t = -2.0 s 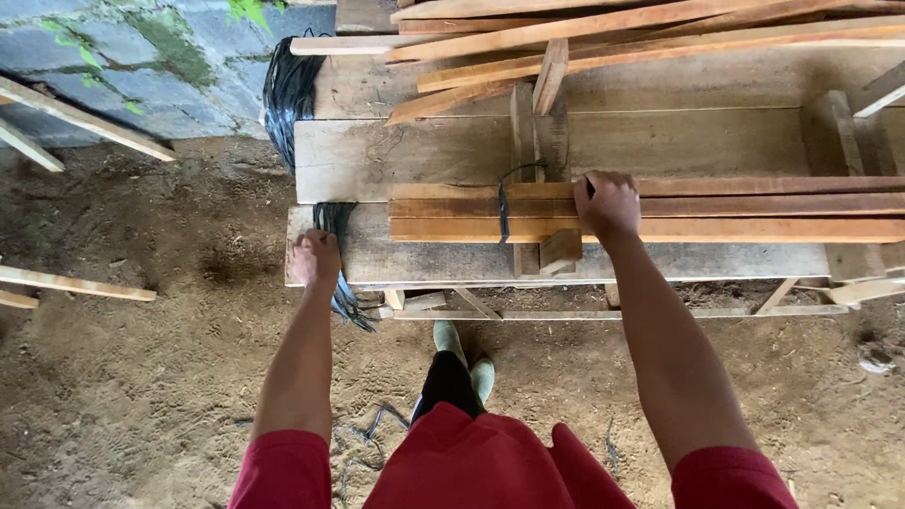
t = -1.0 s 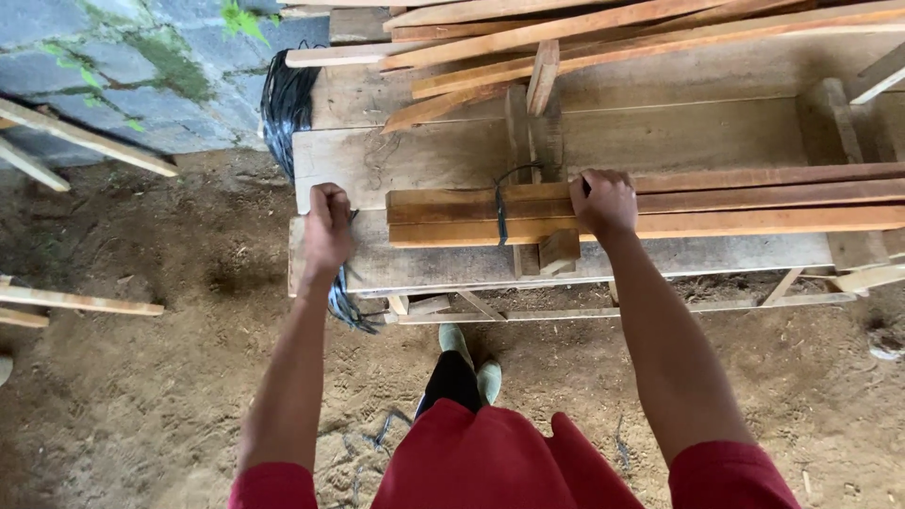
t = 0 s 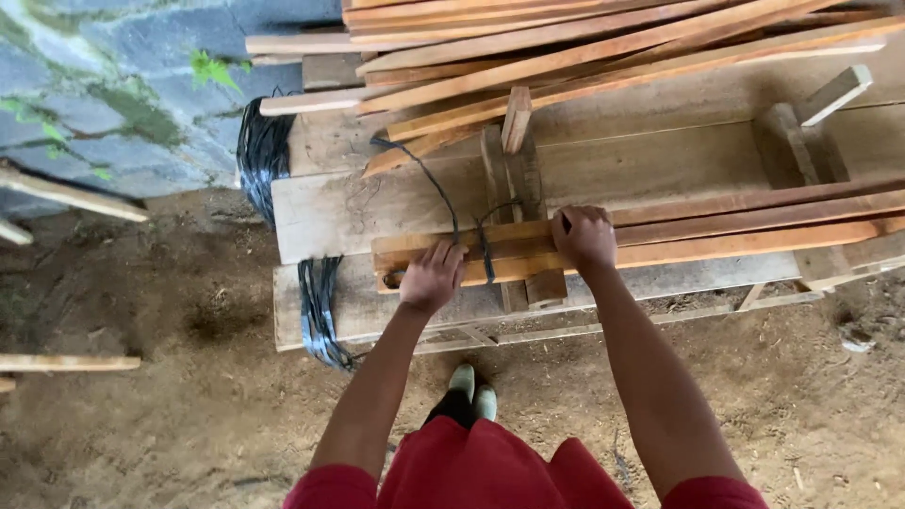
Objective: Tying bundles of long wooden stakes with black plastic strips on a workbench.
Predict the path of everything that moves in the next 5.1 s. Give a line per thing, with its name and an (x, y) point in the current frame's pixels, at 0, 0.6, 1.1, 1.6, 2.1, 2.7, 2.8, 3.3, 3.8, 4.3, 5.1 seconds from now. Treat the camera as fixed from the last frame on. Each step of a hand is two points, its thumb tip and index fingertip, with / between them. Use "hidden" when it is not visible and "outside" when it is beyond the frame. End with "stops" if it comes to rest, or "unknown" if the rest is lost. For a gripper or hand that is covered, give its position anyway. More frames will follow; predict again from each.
black plastic strip: (452, 219) (455, 202) (684, 205) (801, 184) (769, 184) (759, 209) (763, 211) (736, 222) (730, 232) (757, 223) (758, 251)
left hand: (457, 258)/(462, 251) (465, 233)/(466, 232) (688, 253)/(691, 246) (703, 281)/(686, 222) (726, 283)/(706, 212) (747, 284)/(743, 220) (744, 269)/(740, 222) (753, 267)/(766, 217) (697, 332)/(711, 321) (702, 299)/(700, 290) (766, 322)/(758, 318)
right hand: (560, 216)/(561, 217) (559, 222)/(559, 218) (697, 187)/(676, 209) (804, 178)/(797, 195) (767, 190)/(772, 202) (765, 202)/(767, 223) (764, 205)/(768, 224) (752, 213)/(747, 222) (774, 219)/(761, 232) (777, 214)/(774, 232) (767, 218)/(748, 209)

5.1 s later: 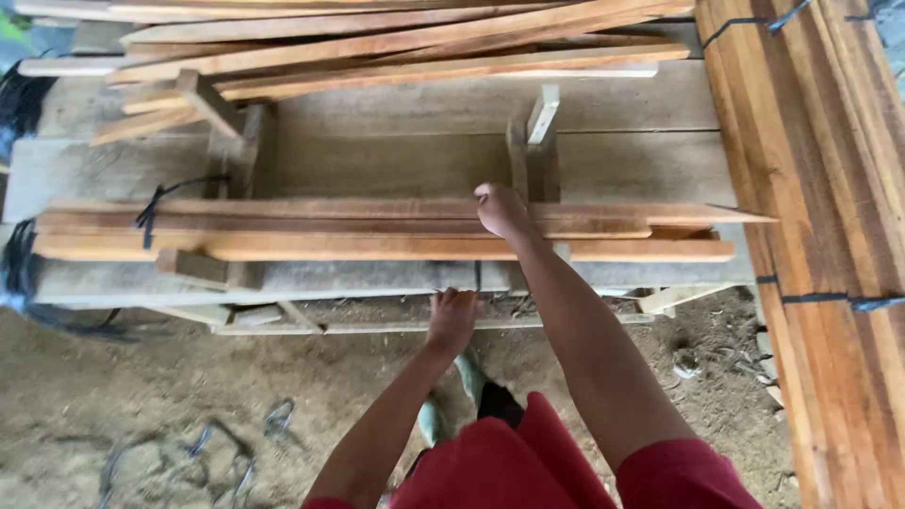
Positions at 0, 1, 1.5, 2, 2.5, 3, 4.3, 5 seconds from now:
black plastic strip: (479, 233) (488, 241) (494, 231) (478, 213) (472, 217) (475, 221) (462, 226) (478, 221)
left hand: (479, 303)/(477, 300) (477, 319)/(480, 311) (477, 245)/(475, 243) (477, 170)/(479, 183) (481, 162)/(467, 189) (485, 180)/(478, 189) (456, 177)/(459, 191) (463, 151)/(470, 169)
right hand: (485, 201)/(477, 192) (498, 267)/(491, 251) (486, 193)/(489, 189) (485, 164)/(486, 161) (487, 162)/(481, 159) (484, 137)/(489, 170) (501, 185)/(480, 177) (502, 145)/(490, 156)

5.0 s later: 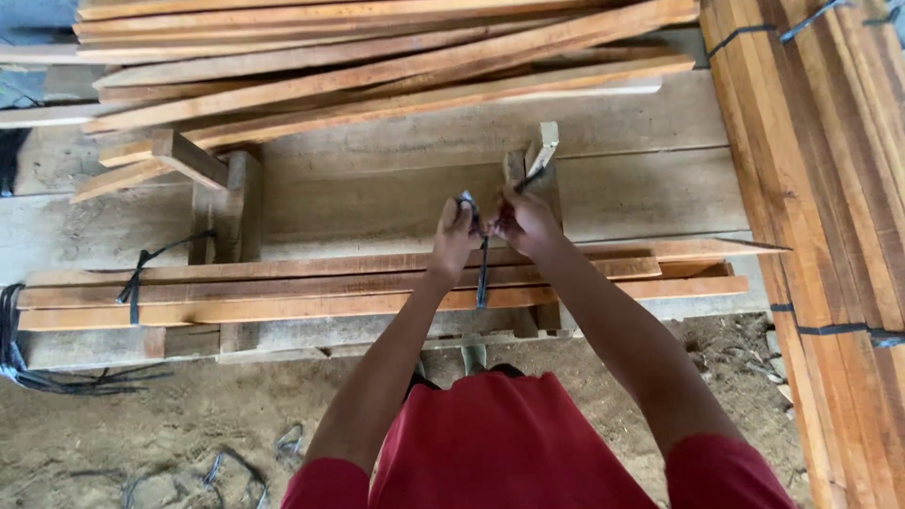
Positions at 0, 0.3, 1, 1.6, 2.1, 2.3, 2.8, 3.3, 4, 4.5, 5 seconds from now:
left hand: (464, 203)/(472, 221) (456, 224)/(462, 251) (468, 250)/(472, 247) (463, 250)/(465, 240) (457, 241)/(456, 239) (460, 238)/(455, 240) (455, 235)/(453, 243) (445, 254)/(464, 260) (448, 237)/(464, 255) (440, 227)/(458, 247) (459, 286)/(469, 260)
right hand: (503, 185)/(491, 196) (503, 180)/(489, 187) (446, 205)/(453, 219) (454, 206)/(461, 220) (462, 201)/(467, 219) (464, 198)/(462, 218) (470, 216)/(474, 222) (473, 214)/(479, 225) (443, 216)/(459, 228) (451, 223)/(462, 233) (457, 211)/(461, 224)

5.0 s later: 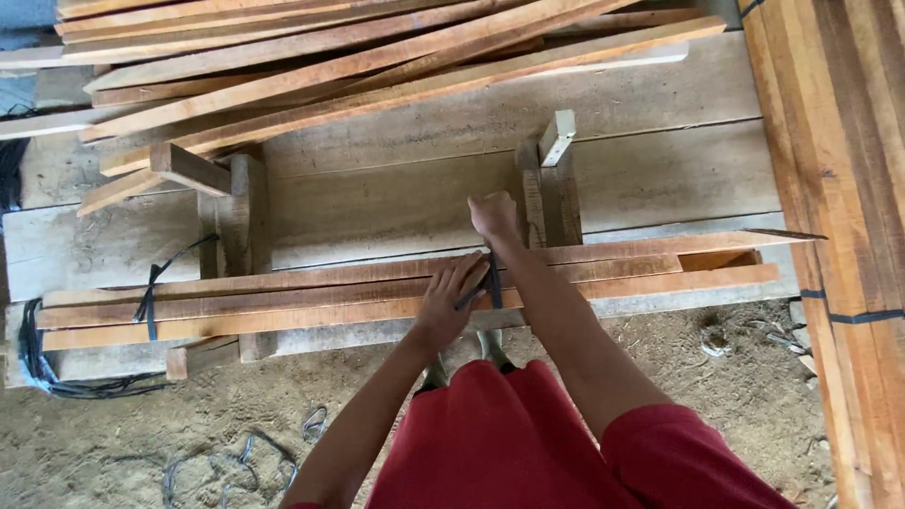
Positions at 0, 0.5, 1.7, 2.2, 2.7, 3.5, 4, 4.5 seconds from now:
black plastic strip: (493, 276) (491, 279) (495, 281) (491, 280) (478, 254) (486, 253) (491, 276) (488, 282)
left hand: (481, 287)/(491, 261) (474, 236)/(483, 260) (485, 257)/(490, 276) (478, 223)/(483, 233) (478, 218)/(476, 218) (484, 245)/(485, 246) (489, 241)/(488, 238) (499, 262)/(492, 248)
right hand: (472, 202)/(477, 216) (479, 200)/(486, 217) (495, 195)/(501, 216) (519, 250)/(507, 266) (487, 276)/(482, 265) (482, 276)/(480, 268) (512, 258)/(499, 260) (496, 223)/(487, 234)

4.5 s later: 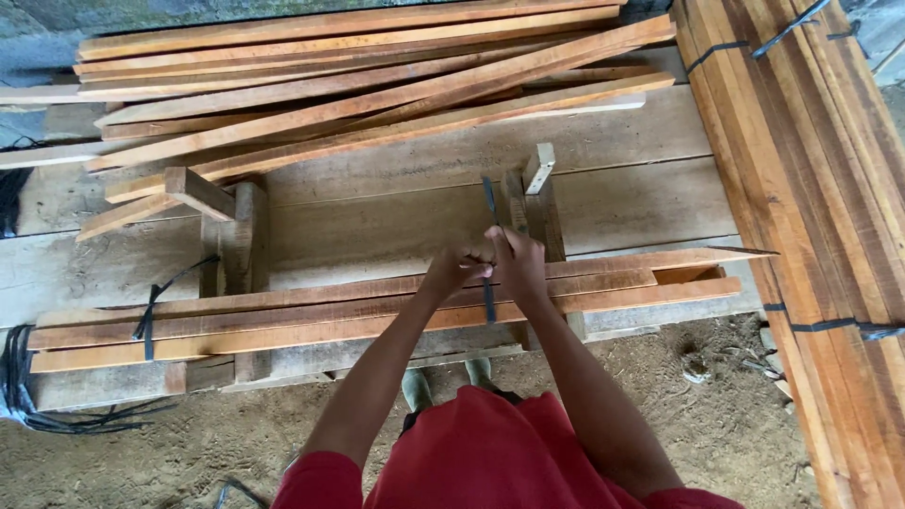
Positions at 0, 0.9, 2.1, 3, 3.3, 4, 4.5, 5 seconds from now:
left hand: (497, 269)/(490, 257) (495, 262)/(489, 259) (487, 262)/(476, 262) (483, 261)/(470, 262) (481, 262)/(464, 256) (482, 266)/(471, 257) (488, 265)/(480, 254) (481, 263)/(477, 261)
right hand: (495, 228)/(486, 239) (485, 277)/(491, 258) (491, 266)/(484, 249) (491, 261)/(482, 248) (490, 261)/(488, 258) (492, 263)/(498, 258) (490, 254)/(499, 248) (488, 243)/(493, 250)

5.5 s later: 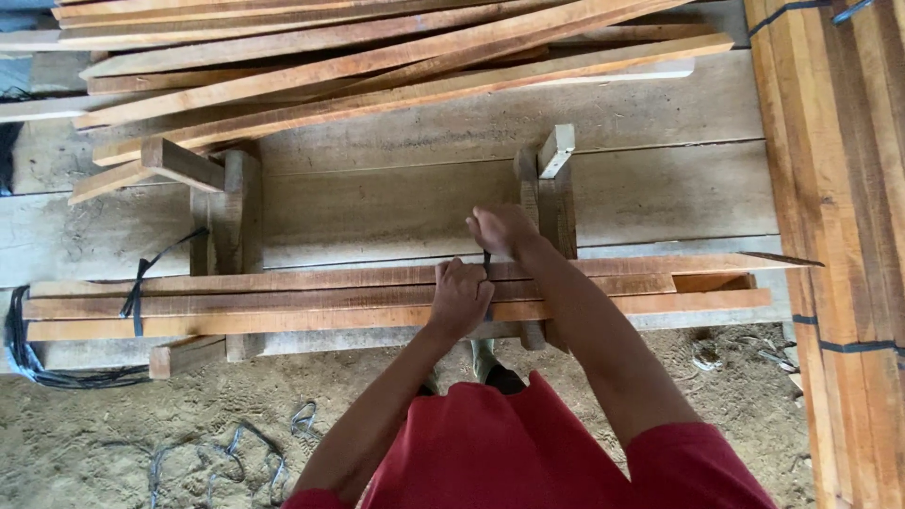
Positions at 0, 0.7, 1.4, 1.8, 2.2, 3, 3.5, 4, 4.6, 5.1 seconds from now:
bundle of wooden stakes: (396, 297) (396, 297) (396, 297) (396, 297) (396, 297) (381, 288) (394, 269) (398, 253) stops
black plastic strip: (488, 276) (480, 287) (469, 297) (459, 305) (459, 305) (459, 305) (477, 267) (479, 268) (482, 269) hidden
left hand: (484, 282)/(480, 292) (476, 290)/(464, 292) (297, 281)/(277, 264) (364, 309)/(365, 271) (309, 331)/(311, 281) (277, 305)/(287, 282) (280, 297)/(298, 248) (286, 284)/(283, 235) (380, 268)/(380, 231) (332, 267)/(319, 233)
right hand: (467, 221)/(486, 228) (475, 229)/(487, 235) (460, 287)/(488, 255) (361, 310)/(362, 276) (437, 330)/(421, 276) (466, 307)/(443, 272) (479, 287)/(461, 243) (477, 269)/(471, 224) (391, 270)/(388, 228) (464, 272)/(468, 228)

